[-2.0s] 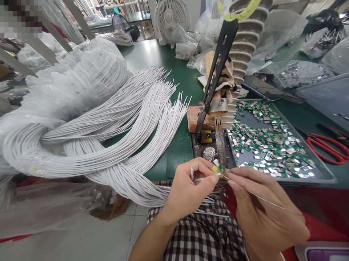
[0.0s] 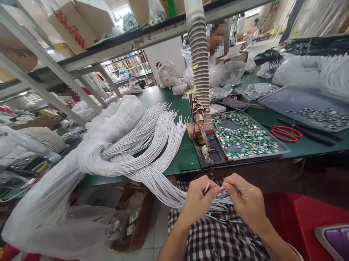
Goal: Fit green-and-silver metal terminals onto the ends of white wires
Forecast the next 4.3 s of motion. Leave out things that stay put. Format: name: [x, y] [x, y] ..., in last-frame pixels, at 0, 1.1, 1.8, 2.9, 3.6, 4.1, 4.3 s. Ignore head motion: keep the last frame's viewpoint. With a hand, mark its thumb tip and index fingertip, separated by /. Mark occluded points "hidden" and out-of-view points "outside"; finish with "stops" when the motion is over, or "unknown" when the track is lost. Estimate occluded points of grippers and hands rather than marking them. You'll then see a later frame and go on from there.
thin solder wire: [245, 189] hidden [230, 165] hidden [234, 157] stops
white wire: [220, 189] [211, 172] [212, 168] [209, 163] [209, 160] [208, 158] [208, 156]
left hand: [221, 185]/[220, 197] [214, 168]/[211, 176] [214, 163]/[212, 174] [210, 161]/[210, 166] [208, 161]/[211, 165] [207, 159]/[209, 164] [207, 157]/[209, 161]

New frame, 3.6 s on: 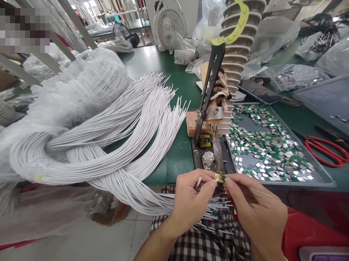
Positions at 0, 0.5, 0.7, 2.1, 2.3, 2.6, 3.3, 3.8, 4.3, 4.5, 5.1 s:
thin solder wire: [260, 191] [265, 204] [265, 203] hidden hidden hidden hidden [256, 192] [250, 192] [251, 192] [253, 193]
white wire: hidden hidden hidden [201, 201] [194, 201] [197, 200] [197, 198] [199, 198] [201, 197] [196, 197] [209, 185]
white wire: hidden hidden hidden [183, 205] [175, 206] [180, 205] [180, 204] [183, 203] [185, 201] [179, 203] [193, 187]
small blue metal tool: hidden hidden hidden hidden hidden hidden [214, 172] [225, 184] [225, 165] [237, 171] hidden
left hand: [212, 181]/[216, 192] [213, 182]/[215, 194] [213, 180]/[215, 190] [201, 200]/[201, 209] [195, 198]/[195, 208] [198, 198]/[197, 209] [200, 195]/[197, 207] [203, 195]/[197, 207] [203, 194]/[199, 205] [200, 194]/[197, 205] [209, 185]/[213, 194]
right hand: [228, 178]/[223, 181] [233, 185]/[228, 183] [230, 183]/[225, 180] unknown

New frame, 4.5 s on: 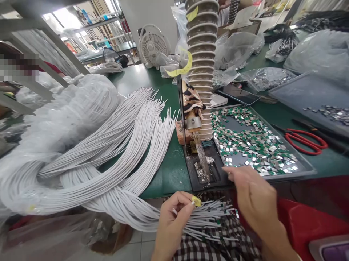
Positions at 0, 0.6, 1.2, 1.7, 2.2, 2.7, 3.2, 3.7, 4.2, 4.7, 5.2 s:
thin solder wire: [240, 190] [241, 190] [242, 191] [242, 191] [249, 198] [249, 198] [246, 193] [244, 190] [245, 186] [246, 199] [262, 207]
white wire: [191, 204] [201, 189] [204, 185] [204, 185] [204, 182] [204, 185] [205, 182] [205, 190] [206, 188] [205, 182] [207, 189]
white wire: [176, 212] [187, 194] [187, 189] [186, 187] [187, 185] [186, 187] [188, 184] [195, 190] [190, 185] [186, 181] [188, 185]
left hand: [194, 199]/[193, 211] [201, 189]/[206, 198] [203, 185]/[207, 195] [203, 186]/[205, 196] [203, 182]/[207, 195] [204, 184]/[207, 197] [204, 182]/[206, 193] [209, 188]/[213, 195] [208, 187]/[209, 198] [207, 182]/[205, 192] [209, 189]/[207, 199]
right hand: [233, 167]/[222, 166] [236, 160]/[234, 163] [213, 186]/[213, 186] [218, 184]/[212, 183] [220, 188]/[213, 183] [221, 189]/[216, 186] unknown

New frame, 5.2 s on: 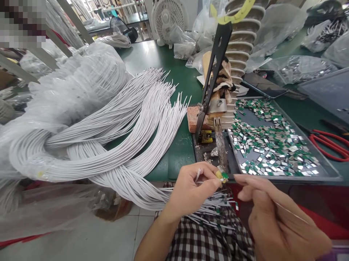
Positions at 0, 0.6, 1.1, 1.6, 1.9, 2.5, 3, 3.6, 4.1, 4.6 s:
thin solder wire: [286, 210] [271, 216] [270, 203] [270, 192] [269, 186] [267, 193] [268, 200] [277, 203] [281, 202] [260, 191]
white wire: [198, 175] [226, 200] [214, 192] [219, 189] [221, 178] [218, 178] [217, 176] [215, 176] [216, 178] [214, 182]
left hand: [221, 182]/[218, 191] [224, 196]/[229, 202] [212, 189]/[219, 197] [222, 186]/[224, 195] [220, 177]/[224, 187] [219, 178]/[224, 188] [218, 176]/[222, 185] [217, 176]/[220, 185] [219, 179]/[221, 187] [221, 183]/[221, 192]
right hand: [246, 188]/[239, 179] [234, 200]/[230, 203] [266, 154]/[264, 159] [258, 153]/[256, 160] [234, 175]/[232, 173] [232, 176]/[227, 175] [235, 180]/[232, 179] [244, 185]/[233, 183] [251, 187]/[239, 186] [235, 178]/[222, 180]

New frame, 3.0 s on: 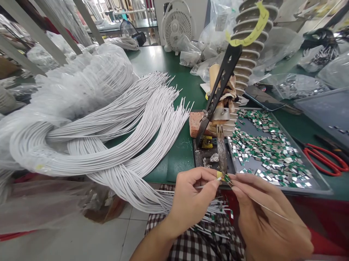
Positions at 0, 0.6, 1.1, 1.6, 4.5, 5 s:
thin solder wire: [264, 207] [272, 210] [276, 209] [257, 198] hidden hidden
white wire: [216, 181] [214, 181] [215, 182] [212, 187] hidden hidden
bunch of white wires: hidden hidden hidden hidden [136, 111] [252, 251]
left hand: [218, 181]/[221, 190] [216, 181]/[218, 190] [218, 184]/[219, 192] [219, 188]/[219, 197] [149, 92]/[156, 105] unknown
right hand: [233, 186]/[231, 184] [242, 191]/[232, 189] [249, 193]/[236, 192] [233, 184]/[221, 186] unknown

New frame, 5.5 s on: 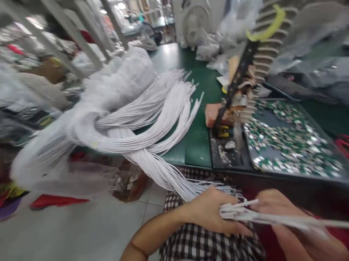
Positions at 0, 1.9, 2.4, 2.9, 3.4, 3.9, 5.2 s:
thin solder wire: hidden hidden hidden [227, 200] [248, 207] hidden [268, 187]
bunch of white wires: [245, 213] [168, 200] [189, 183] [193, 187] [189, 177] [196, 180] [214, 171]
left hand: [257, 247]/[232, 224] [182, 183]/[187, 183] [192, 176]/[198, 172] [212, 186]/[211, 189] [201, 177]/[199, 172] [210, 178]/[213, 180] [235, 175]/[233, 186]

